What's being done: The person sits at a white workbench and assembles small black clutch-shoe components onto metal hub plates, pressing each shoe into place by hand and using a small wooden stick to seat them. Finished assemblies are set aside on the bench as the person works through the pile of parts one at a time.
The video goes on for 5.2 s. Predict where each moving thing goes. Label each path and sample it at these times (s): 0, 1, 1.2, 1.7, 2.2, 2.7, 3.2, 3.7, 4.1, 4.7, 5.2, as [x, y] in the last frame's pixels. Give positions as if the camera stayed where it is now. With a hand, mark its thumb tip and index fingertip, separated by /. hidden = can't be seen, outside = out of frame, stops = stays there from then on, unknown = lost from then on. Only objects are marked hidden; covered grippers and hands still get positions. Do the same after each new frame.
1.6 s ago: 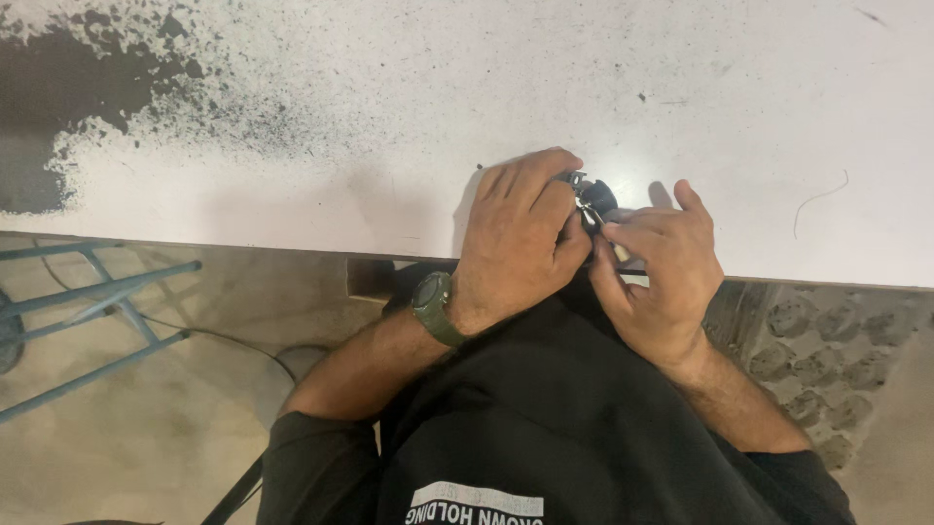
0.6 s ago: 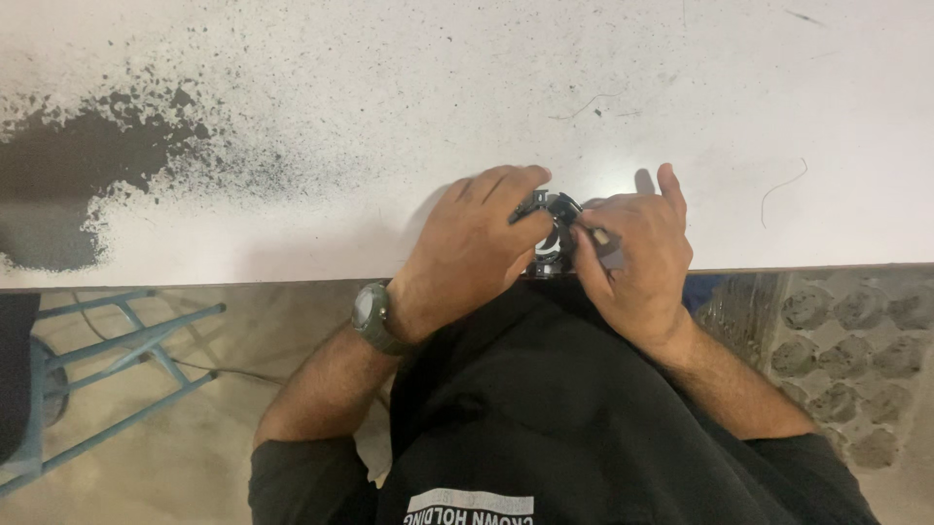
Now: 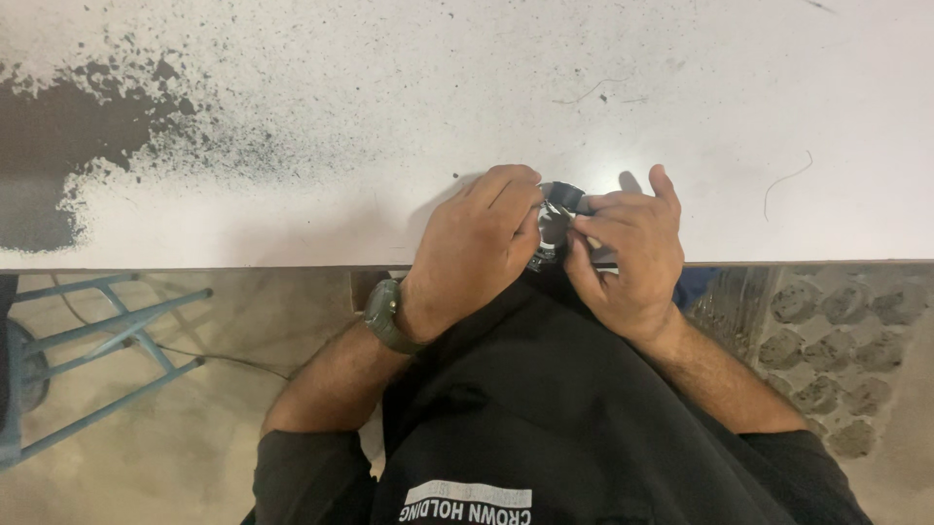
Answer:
small blade with taped handle: [587, 233] [637, 200] [720, 146] [767, 126] [653, 209] [563, 200] [564, 212] [568, 211] [568, 208] [566, 216] [583, 202]
black lobed ring with metal hub: [544, 226] [589, 196] [680, 151] [724, 127] stops
black lobed ring with metal hub: hidden [97, 88] [97, 88] [345, 166] [517, 196] [507, 198] [514, 197] [514, 192] [520, 191] [517, 197] [520, 200]
left hand: [532, 217]/[534, 195] [486, 169]/[480, 159] [221, 51]/outside [425, 192]/[364, 69] [543, 228]/[519, 182] [499, 209]/[489, 192] [524, 207]/[520, 174] [527, 197]/[524, 182] [537, 196]/[526, 186] [524, 200]/[517, 189] [514, 200]/[504, 162]
right hand: [575, 231]/[584, 224] [621, 195]/[630, 191] [706, 154]/[720, 147] [767, 155]/[768, 144] [646, 212]/[666, 202] [558, 204]/[560, 188] [558, 216]/[565, 200] [558, 212]/[562, 194] [558, 205]/[565, 193] [553, 213]/[556, 200] [569, 198]/[578, 181]

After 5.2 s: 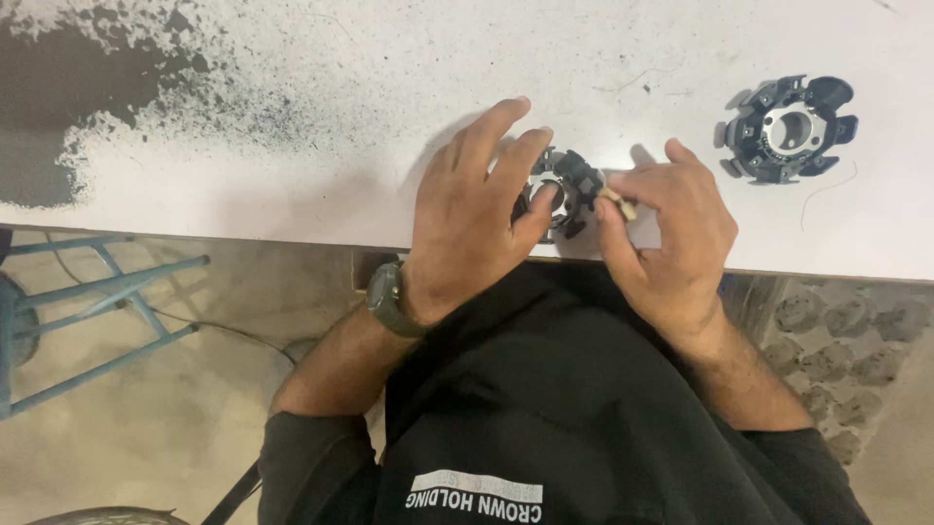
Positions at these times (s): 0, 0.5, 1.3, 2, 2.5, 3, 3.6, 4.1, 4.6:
small blade with taped handle: [617, 201] [597, 190] [597, 197] [586, 215] [667, 186] [746, 157] [717, 200] [611, 200] [606, 191]
black lobed ring with metal hub: [553, 195] [544, 200] [542, 205] [547, 206] [549, 206] [712, 166] [790, 148] stops
black lobed ring with metal hub: hidden [211, 33] [211, 33] [211, 33] [211, 33] [194, 4] [541, 189] [548, 191] [556, 210]
left hand: [542, 193]/[535, 151] [531, 200]/[535, 185] [540, 185]/[539, 164] [525, 197]/[518, 186] [537, 207]/[531, 187] [268, 39]/outside [588, 226]/[533, 170] [527, 181]/[511, 179] [562, 221]/[569, 188]
right hand: [602, 195]/[615, 179] [586, 193]/[598, 177] [580, 195]/[589, 176] [572, 211]/[578, 202] [577, 205]/[573, 201] [739, 166]/[752, 159] [705, 210]/[741, 204] [598, 200]/[608, 183] [599, 200]/[612, 179]

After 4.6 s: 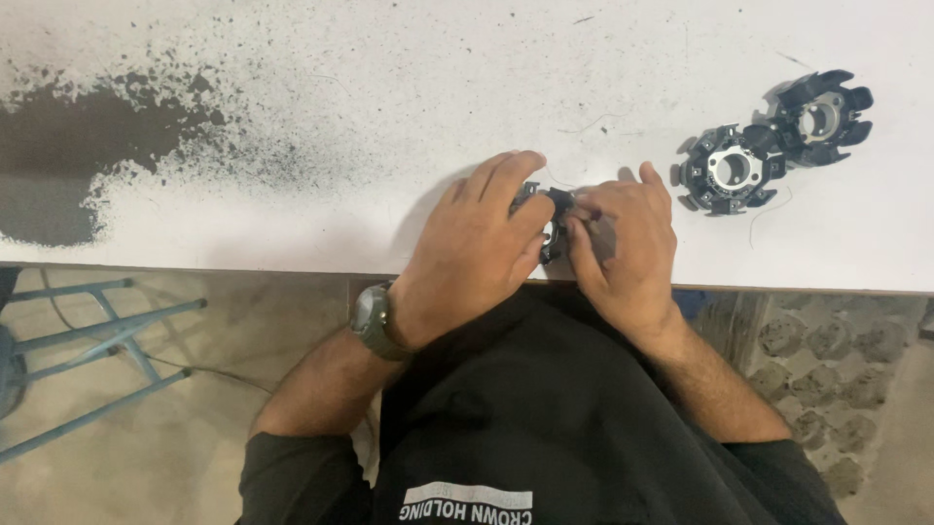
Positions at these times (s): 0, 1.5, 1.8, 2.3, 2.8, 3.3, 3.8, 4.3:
small blade with taped handle: [579, 211] [571, 239] [571, 244] [574, 245] [586, 238] [583, 227] [583, 228] [575, 249]
left hand: [541, 238]/[545, 207] [529, 223]/[522, 218] [528, 226]/[524, 211] [531, 226]/[528, 208] [509, 203]/[495, 193] [525, 222]/[516, 202] [506, 221]/[512, 209] [516, 221]/[519, 203]
right hand: [574, 221]/[583, 200] [558, 238]/[564, 222] [558, 239]/[563, 224] [562, 239]/[564, 227] [574, 232]/[580, 218] [569, 224]/[575, 213] [567, 226]/[572, 212] [559, 246]/[566, 233]

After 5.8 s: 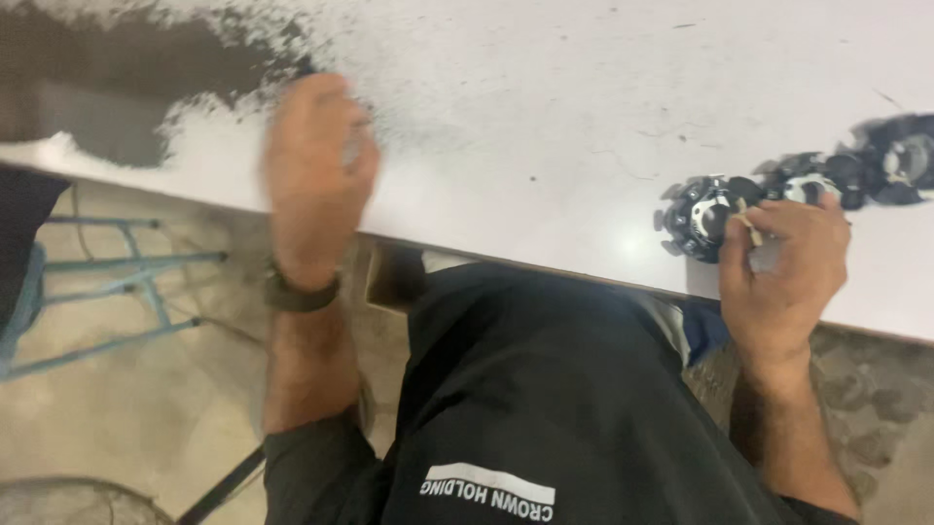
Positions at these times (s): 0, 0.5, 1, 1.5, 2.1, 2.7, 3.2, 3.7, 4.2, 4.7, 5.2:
small blade with taped handle: [749, 225] outside outside outside outside [619, 252] [700, 213] [689, 216] [711, 225] [713, 287] [837, 243]
black lobed ring with metal hub: [908, 157] [908, 157] [908, 157] outside hidden hidden hidden hidden hidden hidden hidden
black lobed ring with metal hub: [811, 190] [811, 190] [814, 222] hidden hidden hidden hidden hidden hidden hidden hidden
black lobed ring with metal hub: [715, 219] [711, 239] [785, 219] hidden hidden hidden hidden hidden hidden hidden hidden
small black coil bobbin: hidden hidden hidden outside outside outside outside [325, 50] [598, 142] [607, 147] [607, 147]
left hand: [355, 127]/[357, 119] [723, 305]/[765, 197] [810, 274]/[895, 165] outside [590, 248]/[573, 252] [546, 228]/[518, 227] [225, 21]/[213, 3] [378, 77]/[353, 40] [630, 207]/[623, 134] [701, 306]/[698, 296] [678, 340]/[683, 324]
right hand: [725, 218]/[740, 221] outside outside outside [919, 240]/outside [627, 259]/[629, 237] [703, 216]/[720, 205] [690, 223]/[705, 206] [713, 233]/[726, 218] [726, 305]/[742, 297] [845, 265]/[873, 257]

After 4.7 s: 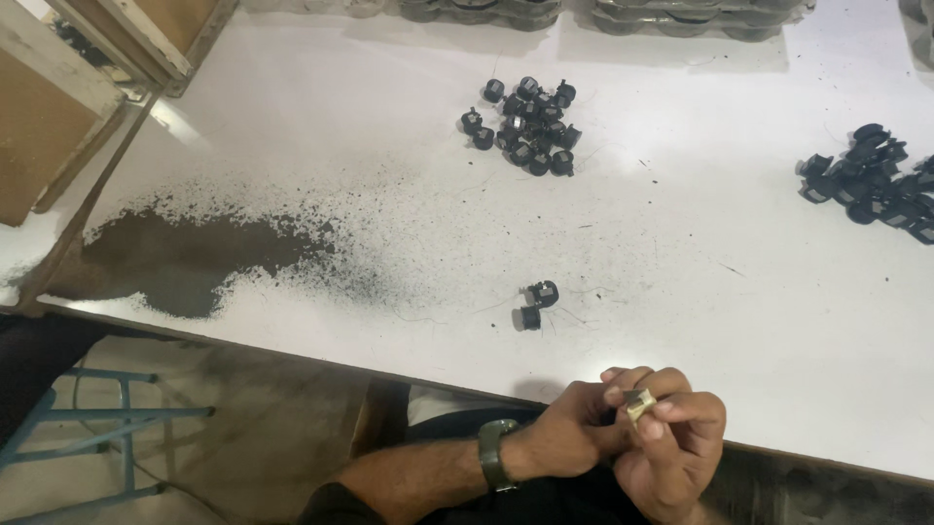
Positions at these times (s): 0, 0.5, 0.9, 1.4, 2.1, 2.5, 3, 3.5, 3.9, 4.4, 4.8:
small blade with taped handle: [639, 403] [726, 363] [641, 352] [625, 357] [585, 352] [589, 351] [589, 410] [582, 419] [581, 418] [580, 418] [573, 414]
small black coil bobbin: [530, 316] [530, 316] [528, 319] [555, 370] [560, 364] [566, 365] [562, 367] stops
left hand: [648, 430]/[650, 426] [636, 467]/[642, 454] [549, 332]/[512, 314] [555, 387]/[562, 360] [559, 389]/[571, 375] [549, 382]/[549, 370] [548, 387]/[547, 375] stops
right hand: [653, 418]/[662, 410] [737, 380]/[754, 373] [657, 379]/[647, 368] [630, 384]/[622, 370] [572, 393]/[581, 361] [568, 389]/[581, 360] [583, 412]/[600, 404] [574, 411]/[581, 404] [571, 410]/[576, 399] [571, 412]/[578, 403] [569, 412]/[574, 409]

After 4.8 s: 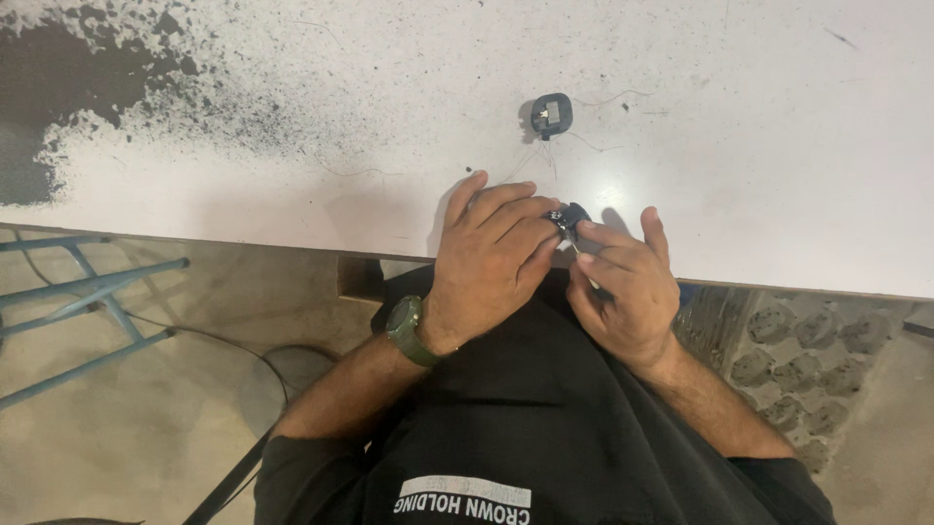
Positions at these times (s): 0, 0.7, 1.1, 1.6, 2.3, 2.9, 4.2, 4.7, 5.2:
small blade with taped handle: [584, 264] [620, 187] [600, 199] [596, 201] [601, 200] [597, 273] [633, 184] [628, 197] [602, 267]
small black coil bobbin: [569, 220] [566, 214] [571, 227] [569, 228] [572, 227] [581, 228] [800, 97] stops
small black coil bobbin: [550, 114] [550, 114] [550, 114] [550, 114] [550, 114] [550, 114] [589, 212] [586, 220] [585, 220]
left hand: [552, 243]/[553, 231] [538, 231]/[540, 192] [551, 237]/[554, 224] [557, 247]/[559, 226] [559, 232]/[555, 220] [564, 246]/[550, 239] [568, 233]/[592, 193] [560, 245]/[562, 234] [565, 248]/[568, 232]
right hand: [577, 259]/[586, 262] [587, 243]/[599, 212] [564, 248]/[581, 215] [559, 251]/[578, 220] [564, 250]/[583, 219] [585, 270]/[601, 262] [595, 244]/[611, 200] [585, 250]/[611, 219] [592, 263]/[603, 256]

